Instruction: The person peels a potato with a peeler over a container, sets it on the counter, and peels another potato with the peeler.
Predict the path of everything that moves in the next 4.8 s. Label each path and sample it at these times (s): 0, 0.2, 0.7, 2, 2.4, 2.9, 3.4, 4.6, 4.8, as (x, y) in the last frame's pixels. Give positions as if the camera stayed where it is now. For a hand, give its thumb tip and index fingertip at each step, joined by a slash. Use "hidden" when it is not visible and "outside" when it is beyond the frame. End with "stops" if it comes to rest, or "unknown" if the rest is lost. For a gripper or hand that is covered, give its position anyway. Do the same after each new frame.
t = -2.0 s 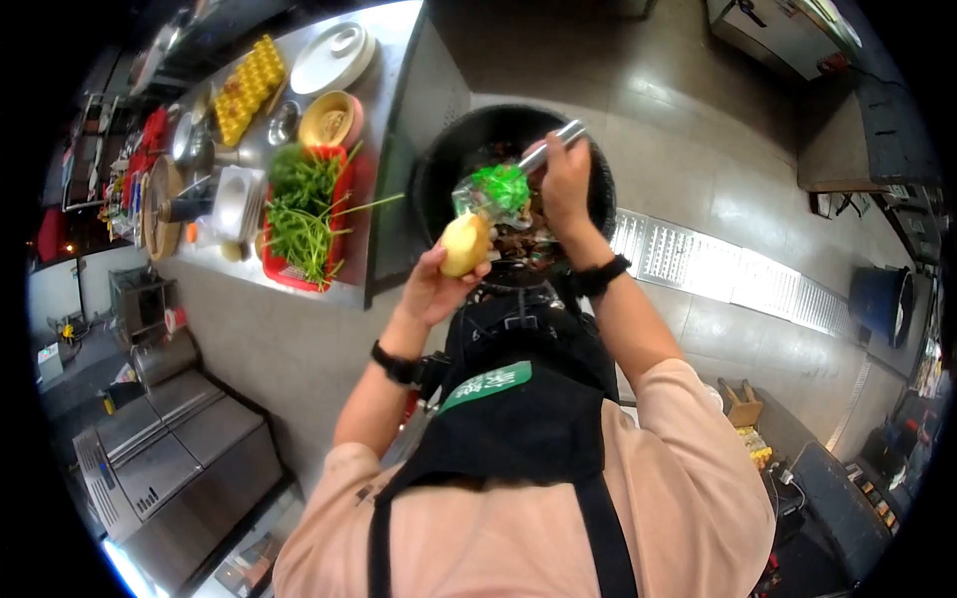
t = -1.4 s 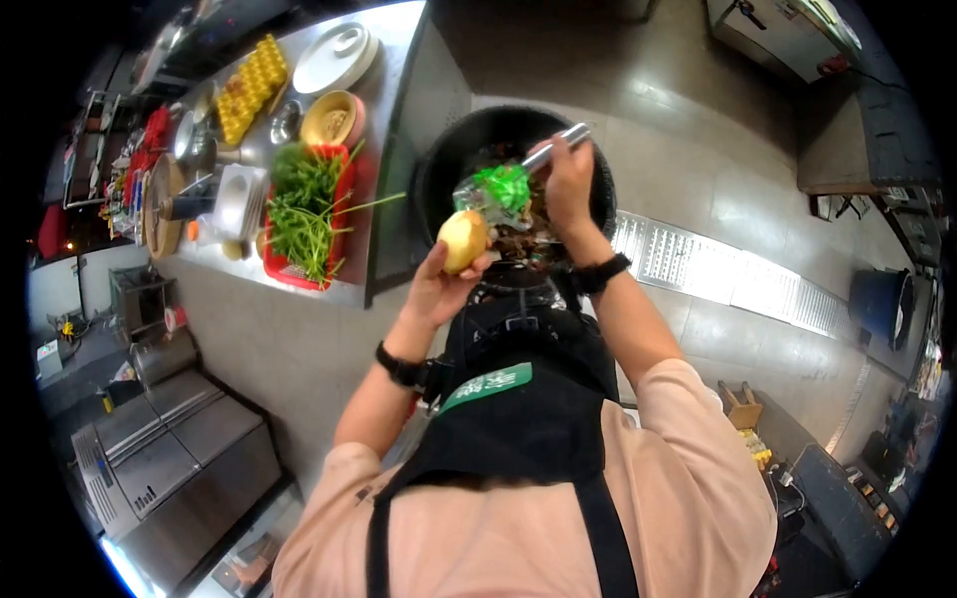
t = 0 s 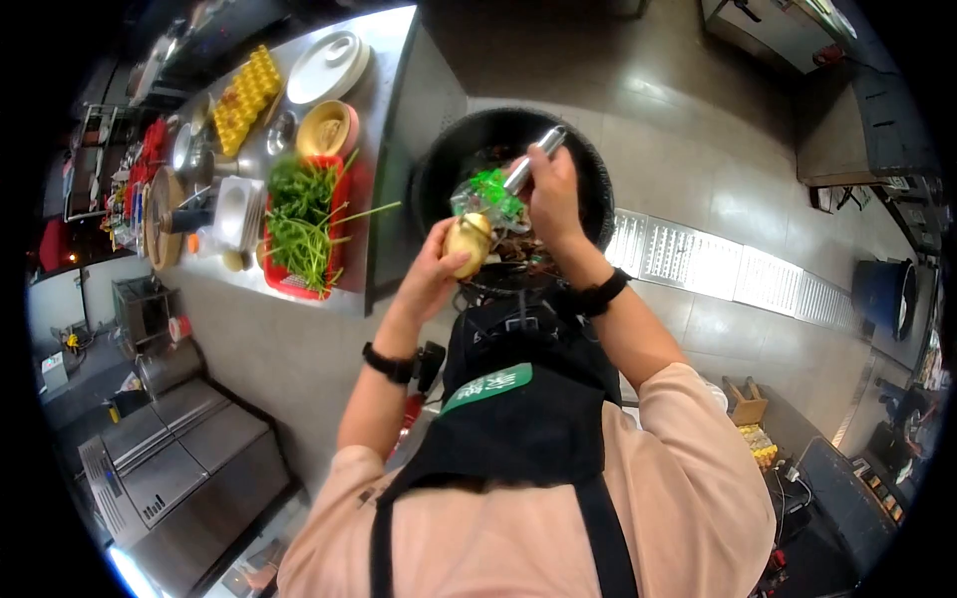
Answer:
yellow potato: (468, 244) (465, 246) (467, 249) (455, 236) (454, 231) (458, 230) (438, 221) (510, 165) (509, 163)
metal peeler: (517, 179) (547, 161) (529, 175) (509, 189) (497, 186) (499, 177) (485, 162) (499, 95) (515, 68)
left hand: (467, 251)/(468, 220) (463, 256)/(468, 220) (465, 257)/(470, 222) (428, 232)/(469, 218) (423, 216)/(459, 213) (427, 214)/(468, 218) (406, 202)/(448, 201) (482, 158)/(512, 151) (477, 159)/(506, 148)
right hand: (536, 147)/(532, 155) (565, 136)/(563, 146) (552, 145)/(545, 152) (541, 150)/(534, 154) (515, 156)/(513, 153) (516, 139)/(512, 147) (497, 126)/(497, 135) (489, 65)/(494, 73) (513, 42)/(516, 49)

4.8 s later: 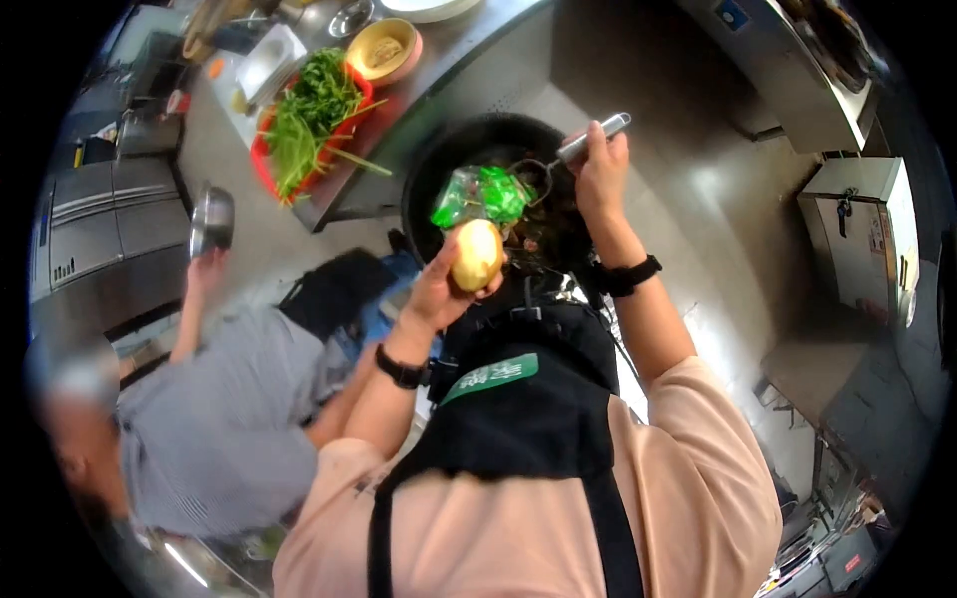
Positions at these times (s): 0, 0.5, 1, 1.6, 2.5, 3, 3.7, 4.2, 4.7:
yellow potato: (477, 254) (461, 267) (426, 277) (359, 328) (388, 332) (377, 326) (380, 316) (375, 316) (371, 339)
metal peeler: (570, 152) (534, 178) (516, 201) (389, 337) (444, 278) (454, 256) (449, 260) (429, 272) (507, 221)
left hand: (448, 237)/(490, 231) (437, 262)/(479, 244) (392, 267)/(440, 247) (336, 315)/(372, 315) (363, 319)/(402, 318) (350, 317)/(394, 305) (374, 339)/(394, 293) (368, 334)/(386, 287) (359, 356)/(379, 302)
right hand: (591, 126)/(588, 134) (558, 150)/(550, 162) (550, 175)/(540, 184) (392, 326)/(414, 304) (451, 258)/(462, 252) (459, 234)/(469, 230) (464, 243)/(475, 235) (419, 268)/(445, 244) (506, 207)/(525, 208)

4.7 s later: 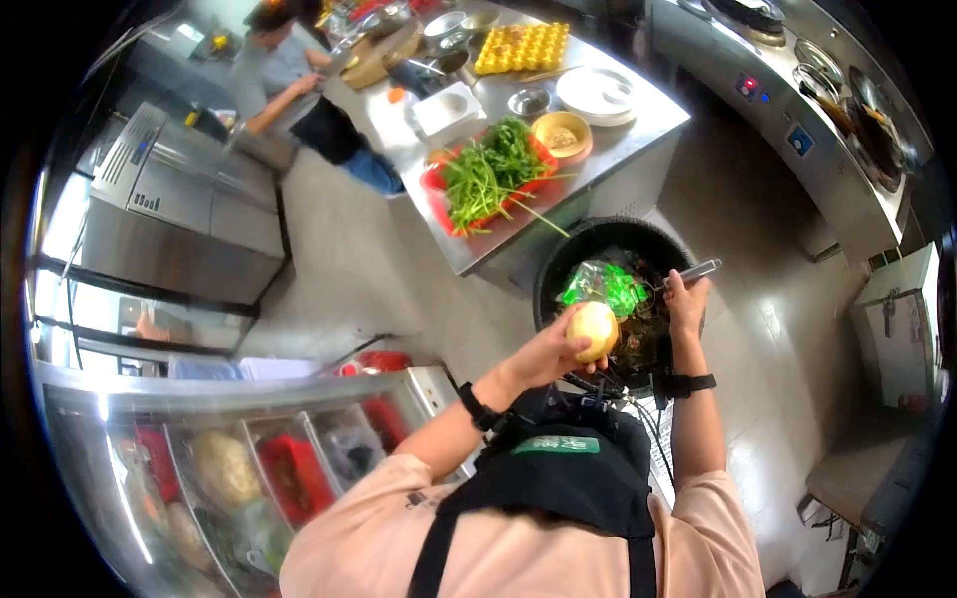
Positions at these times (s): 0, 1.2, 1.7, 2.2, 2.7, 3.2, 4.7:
metal peeler: (670, 283) (649, 288) (654, 289) (657, 292) (673, 287) (671, 281) (658, 292)
right hand: (672, 271)/(684, 275) (649, 280)/(657, 281) (653, 279)/(658, 282) (656, 282)/(662, 286) (673, 278)/(679, 280) (667, 268)/(679, 273) (659, 284)/(666, 284)

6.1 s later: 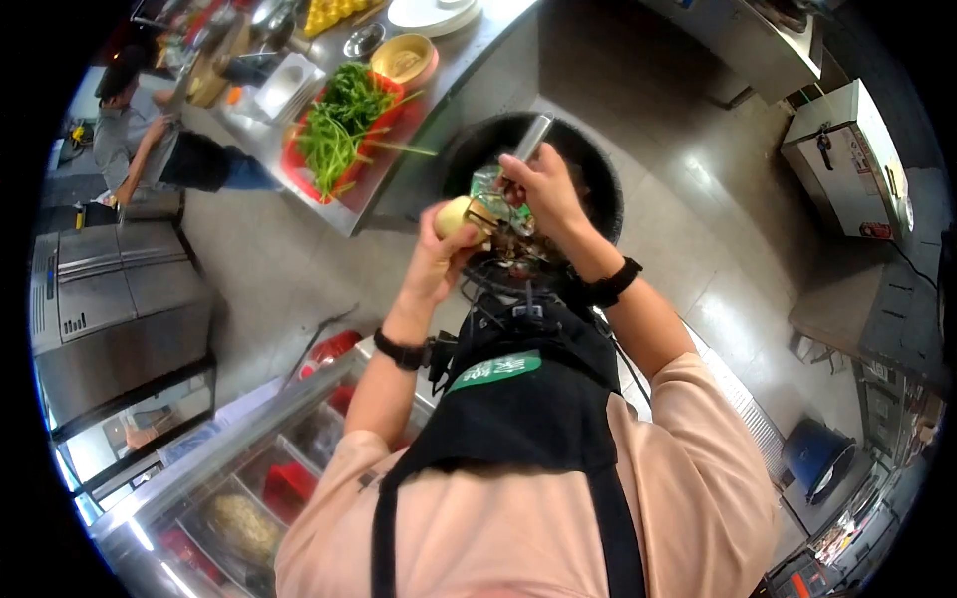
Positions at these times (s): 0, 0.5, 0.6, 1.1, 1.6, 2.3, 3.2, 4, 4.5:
yellow potato: (462, 220) (463, 222) (468, 224) (478, 238) (484, 236) (485, 236) (470, 218) (468, 226) (476, 226)
metal peeler: (510, 170) (549, 149) (524, 163) (527, 174) (547, 163) (550, 167) (554, 160) (528, 159) (520, 173)
left hand: (469, 226)/(458, 204) (465, 234)/(459, 204) (469, 230)/(465, 201) (470, 255)/(478, 209) (482, 248)/(485, 211) (486, 250)/(485, 210) (448, 208)/(475, 193) (447, 204)/(473, 205) (453, 203)/(482, 208)
right hand: (504, 158)/(517, 157) (545, 137)/(556, 140) (519, 154)/(530, 155) (520, 164)/(529, 166) (540, 152)/(551, 157) (549, 151)/(555, 155) (557, 147)/(563, 149) (512, 162)/(529, 154) (510, 171)/(524, 168)

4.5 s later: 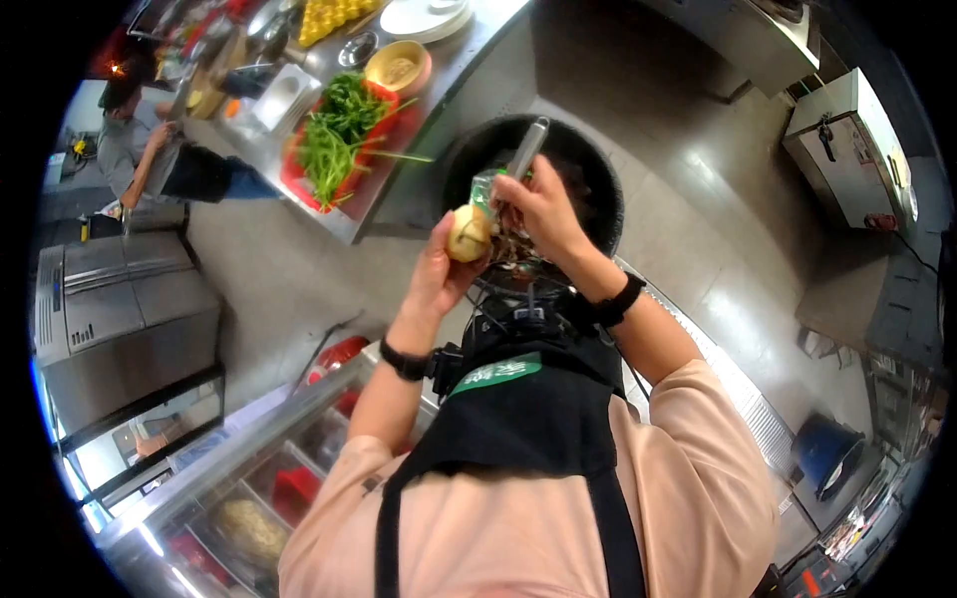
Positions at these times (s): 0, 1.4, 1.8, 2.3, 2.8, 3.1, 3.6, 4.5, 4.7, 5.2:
yellow potato: (468, 233) (481, 244) (488, 250) (489, 256) (482, 247) (469, 230) (465, 228) (479, 235) stops
metal peeler: (508, 179) (554, 162) (546, 172) (560, 165) (565, 164) (552, 168) (514, 176) (549, 164) (530, 177) (546, 157)
left hand: (444, 212)/(474, 215) (461, 226)/(491, 221) (468, 235)/(500, 224) (465, 244)/(509, 229) (457, 235)/(491, 212) (451, 220)/(479, 212) (444, 216)/(466, 208) (453, 229)/(488, 220) (465, 238)/(485, 210) (477, 256)/(484, 213)
right hand: (498, 179)/(513, 174) (548, 151)/(556, 157) (547, 158)/(552, 165) (560, 150)/(564, 157) (572, 143)/(574, 151) (553, 156)/(558, 156) (507, 174)/(519, 169) (550, 149)/(555, 156) (527, 164)/(536, 169) (538, 147)/(543, 153)

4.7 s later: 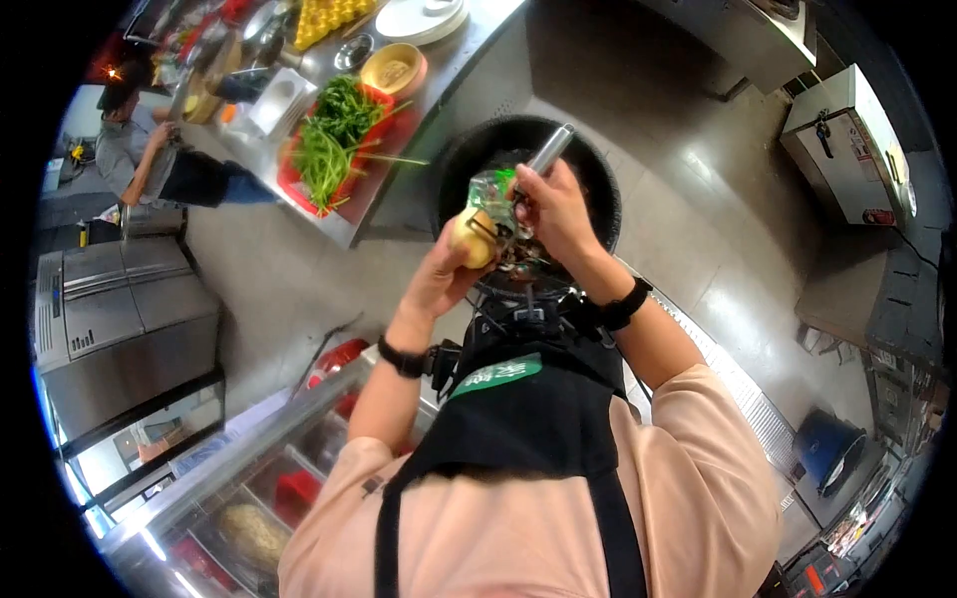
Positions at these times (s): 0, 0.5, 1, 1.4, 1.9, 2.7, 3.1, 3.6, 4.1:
yellow potato: (474, 238) (471, 242) (476, 245) (478, 249) (473, 239) (463, 234) (461, 229) (442, 230) (463, 231)
metal peeler: (525, 179) (542, 159) (525, 177) (526, 181) (532, 176) (537, 169) (521, 175) (534, 166) (522, 177)
left hand: (461, 242)/(481, 213) (473, 259)/(480, 216) (480, 263)/(479, 214) (481, 261)/(485, 214) (477, 258)/(473, 208) (444, 250)/(465, 201) (438, 232)/(465, 206) (440, 237)/(437, 211) (454, 242)/(461, 203)
right hand: (522, 167)/(531, 171) (533, 149)/(538, 155) (523, 162)/(532, 167) (528, 165)/(531, 170) (533, 160)/(536, 167) (544, 144)/(548, 154) (520, 165)/(528, 166) (529, 156)/(540, 153) (518, 167)/(527, 167)

